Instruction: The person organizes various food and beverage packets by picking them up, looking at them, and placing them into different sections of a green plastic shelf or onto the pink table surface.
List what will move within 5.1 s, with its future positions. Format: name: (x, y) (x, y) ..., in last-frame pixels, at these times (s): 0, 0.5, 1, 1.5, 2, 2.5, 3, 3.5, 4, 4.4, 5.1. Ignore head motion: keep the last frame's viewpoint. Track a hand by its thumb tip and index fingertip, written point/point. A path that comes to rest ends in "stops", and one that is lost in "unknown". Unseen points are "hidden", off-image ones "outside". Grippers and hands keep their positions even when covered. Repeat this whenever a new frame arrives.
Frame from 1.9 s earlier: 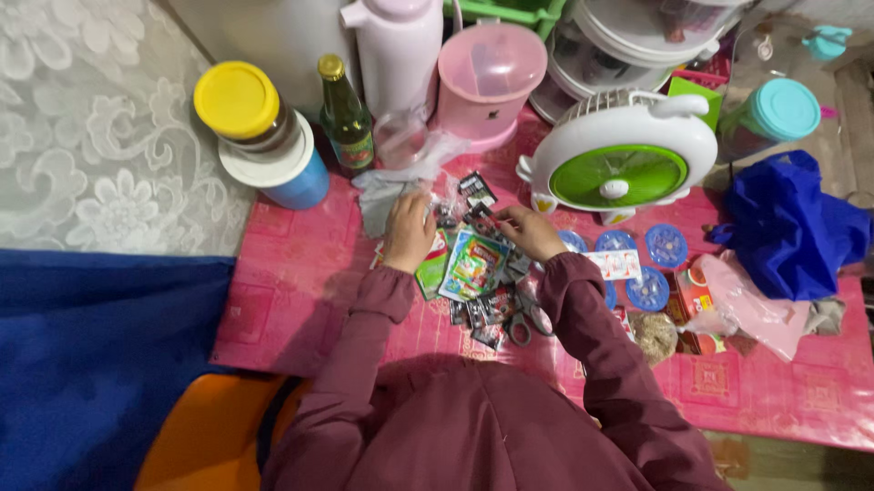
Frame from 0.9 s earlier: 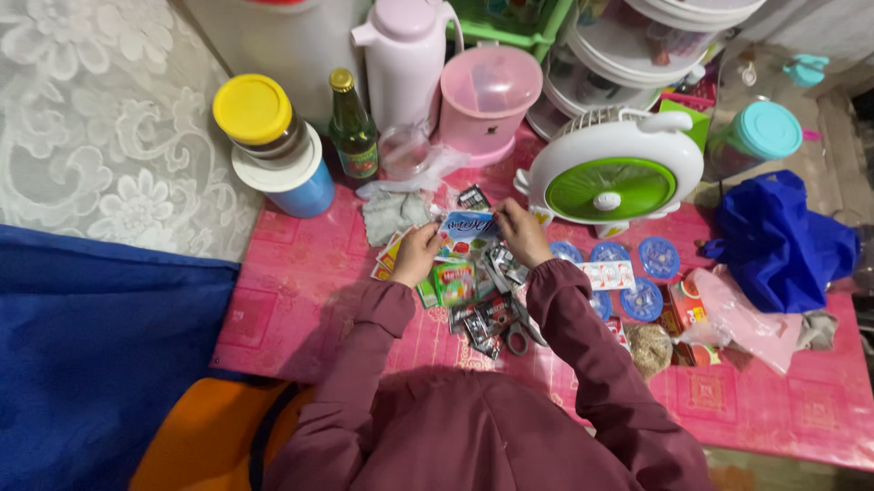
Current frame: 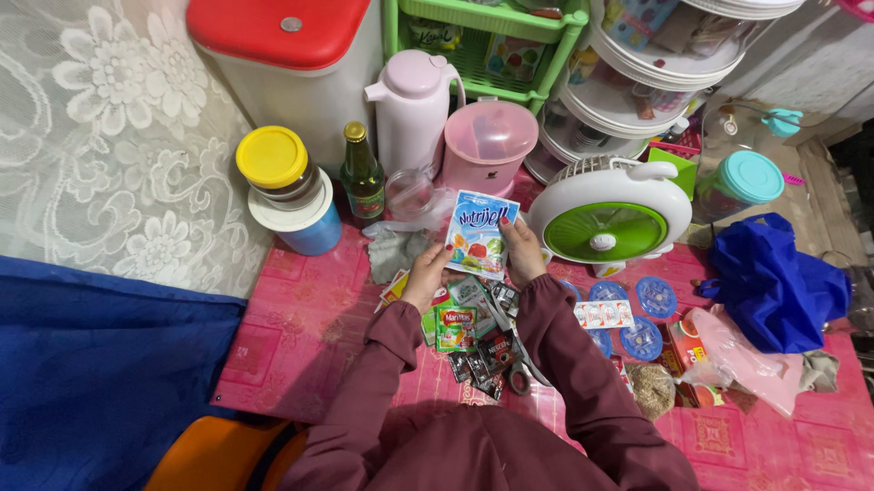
blue Nutrijell packet: (481, 235) (474, 206) (505, 133) (505, 67) (506, 63) (503, 70) (510, 60) (513, 66) (513, 66) hidden hidden
bunch of yellow and red sachets: (396, 286) (396, 286) (396, 286) (396, 286) (396, 286) (396, 286) (396, 286) (396, 286) (396, 286) (396, 286) (413, 299)
left hand: (449, 251)/(459, 249) (444, 226)/(449, 232) (440, 123)/(434, 89) (439, 95)/(426, 52) (437, 86)/(423, 44) (437, 85)/(425, 44) (438, 86)/(426, 45) (439, 89)/(427, 47) (442, 124)/(434, 76) (442, 247)/(437, 223) (423, 328)/(418, 292)
right hand: (505, 221)/(495, 215) (483, 233)/(489, 216) (517, 160)/(535, 140) (514, 81)/(520, 62) (515, 58)/(519, 54) (506, 68)/(509, 66) (478, 65)/(492, 66) (484, 72)/(495, 63) (485, 163)/(482, 144) (513, 258)/(504, 244) (486, 340)/(474, 318)

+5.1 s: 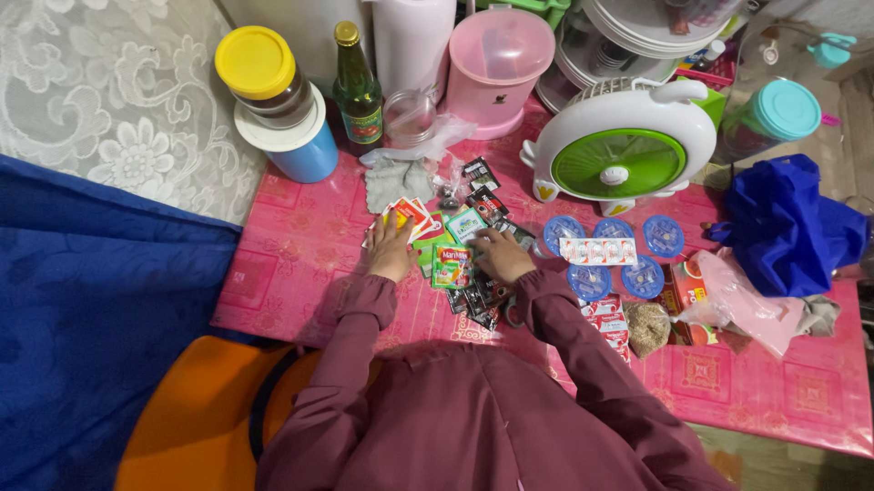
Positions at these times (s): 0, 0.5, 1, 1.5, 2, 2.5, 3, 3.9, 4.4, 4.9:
white and green garlic powder sachet: (466, 226) (455, 229) (453, 237) (447, 230) (455, 233) (473, 202) (431, 180) (419, 179) (445, 180) (423, 169)
white and green garlic powder sachet: hidden hidden hidden hidden (482, 249) (482, 249) (477, 244) (479, 216) (465, 189) (466, 204)
left hand: (417, 253)/(412, 217) (410, 261)/(399, 215) (397, 250)/(388, 214) (403, 256)/(389, 210) (405, 254)/(396, 213) (449, 211)/(445, 190) (417, 192)/(421, 185) (412, 191)/(413, 184) (438, 194)/(442, 184) (414, 184)/(417, 173)
right hand: (479, 265)/(468, 244) (464, 244)/(455, 219) (461, 250)/(457, 229) (446, 241)/(446, 214) (459, 222)/(462, 218) (494, 181)/(497, 180) (480, 240)/(470, 221) (494, 198)/(493, 190) (479, 168)/(481, 156) (485, 181)/(486, 172)

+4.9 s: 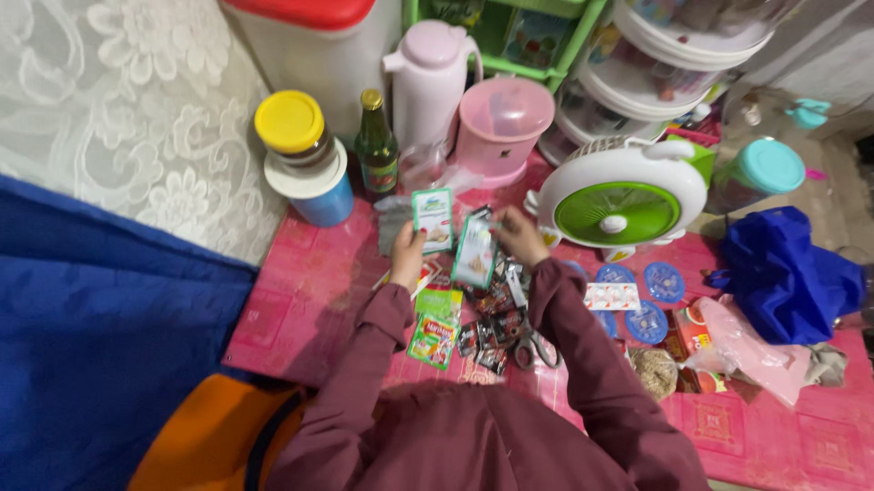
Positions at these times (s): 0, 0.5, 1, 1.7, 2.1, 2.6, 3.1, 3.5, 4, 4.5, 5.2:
white and green garlic powder sachet: (433, 220) (451, 227) (496, 177) (513, 36) hidden hidden hidden hidden hidden hidden hidden
white and green garlic powder sachet: (474, 252) (473, 292) stops
left hand: (425, 233)/(428, 223) (438, 237)/(439, 233) (427, 241)/(427, 238) (418, 242)/(416, 239) (418, 233)/(417, 232) (463, 37)/outside (462, 43)/outside (464, 45)/outside (460, 52)/(451, 3) (459, 50)/(451, 1) (456, 73)/(464, 33)
right hand: (492, 231)/(493, 222) (477, 242)/(479, 235) (509, 184)/(507, 175) (527, 22)/(528, 27) (520, 39)/(526, 36) (519, 40)/(522, 40) (519, 30)/(521, 32) (516, 11)/(517, 12) (496, 40)/(491, 34) (496, 44)/(487, 37) (493, 165)/(488, 155)

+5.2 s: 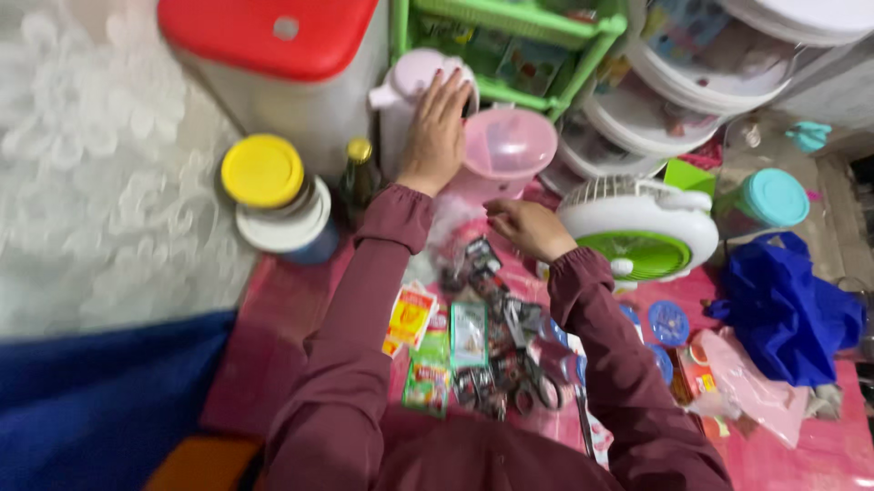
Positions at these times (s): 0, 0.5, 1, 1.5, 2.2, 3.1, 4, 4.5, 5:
white and green garlic powder sachet: (468, 334) (468, 335) (465, 311) (495, 229) (528, 73) hidden hidden hidden hidden
left hand: (453, 121)/(462, 81) (443, 284)/(439, 259) (462, 310)/(460, 294) (485, 224)/(483, 218) (461, 103)/(453, 64) (456, 86)/(447, 51) (462, 95)/(452, 59) (466, 170)/(469, 140) (421, 324)/(399, 312)
right hand: (492, 220)/(486, 206) (477, 357)/(476, 307) (480, 308)/(484, 301) (509, 244)/(507, 229) (540, 74)/(544, 71) (515, 62)/(521, 59) (503, 50)/(501, 41) (499, 236)/(492, 225) (479, 336)/(476, 327)

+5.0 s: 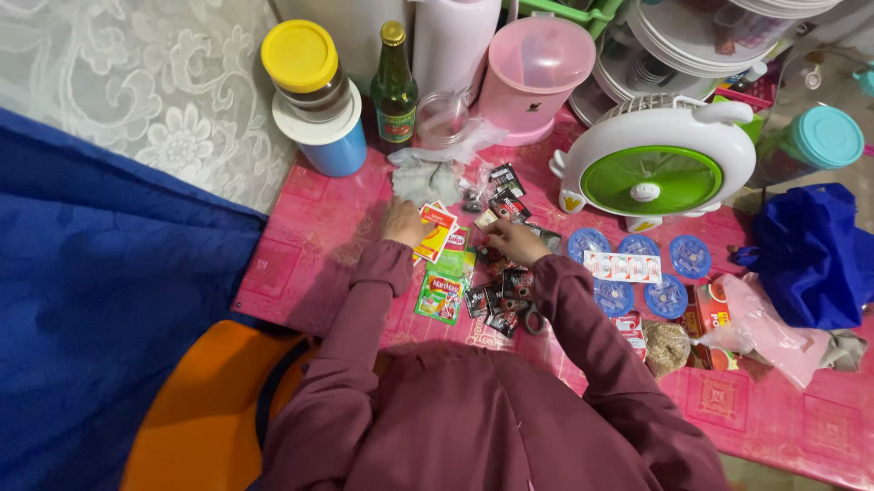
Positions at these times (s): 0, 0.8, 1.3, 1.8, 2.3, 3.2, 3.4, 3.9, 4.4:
green sachet with red top: (457, 245) (454, 247) (451, 238) (492, 209) (544, 75) hidden hidden hidden hidden
bunch of yellow and red sachets: (434, 233) (434, 228) (469, 115) (461, 152) (480, 193) stops
left hand: (434, 222)/(415, 211) (432, 234)/(417, 215) (459, 121)/(449, 103) (459, 147)/(455, 131) (497, 92)/(496, 70) outside stops
right hand: (489, 237)/(487, 231) (460, 263)/(472, 222) (460, 252)/(477, 209) (512, 204)/(508, 196) (572, 64)/(591, 54) outside outside outside outside

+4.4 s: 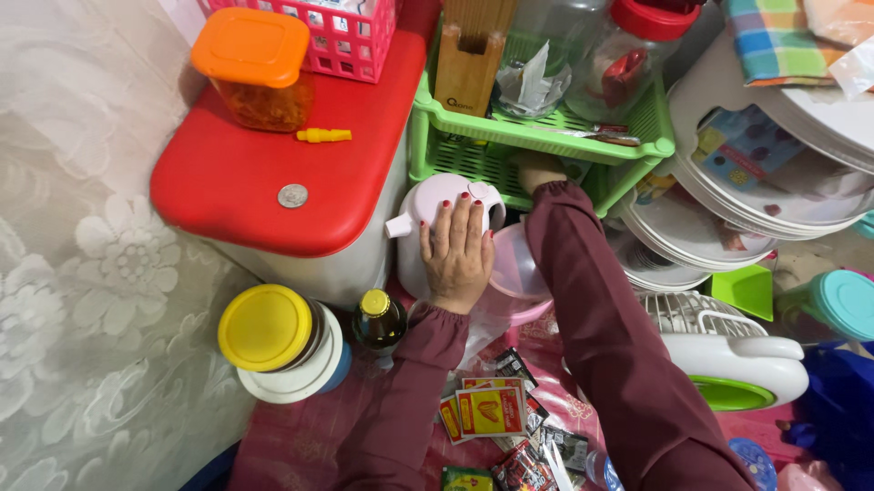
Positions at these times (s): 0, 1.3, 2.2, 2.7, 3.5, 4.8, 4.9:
bunch of yellow and red sachets: (486, 411) (486, 411) (486, 411) (500, 423) (510, 456) (480, 448) (480, 448)
single yellow and red sachet: hidden hidden hidden hidden (527, 440) (583, 232) (578, 211)
left hand: (487, 234)/(476, 202) (487, 238)/(478, 208) (495, 400)/(490, 389) (480, 466)/(475, 430) (508, 465)/(506, 438) (504, 255)/(497, 215) (503, 254)/(494, 215)
right hand: (520, 162)/(511, 155) (520, 176)/(511, 164) (534, 434)/(542, 415) (520, 437)/(533, 425) (545, 428)/(552, 420) (603, 243)/(597, 226) (595, 224)/(590, 206)

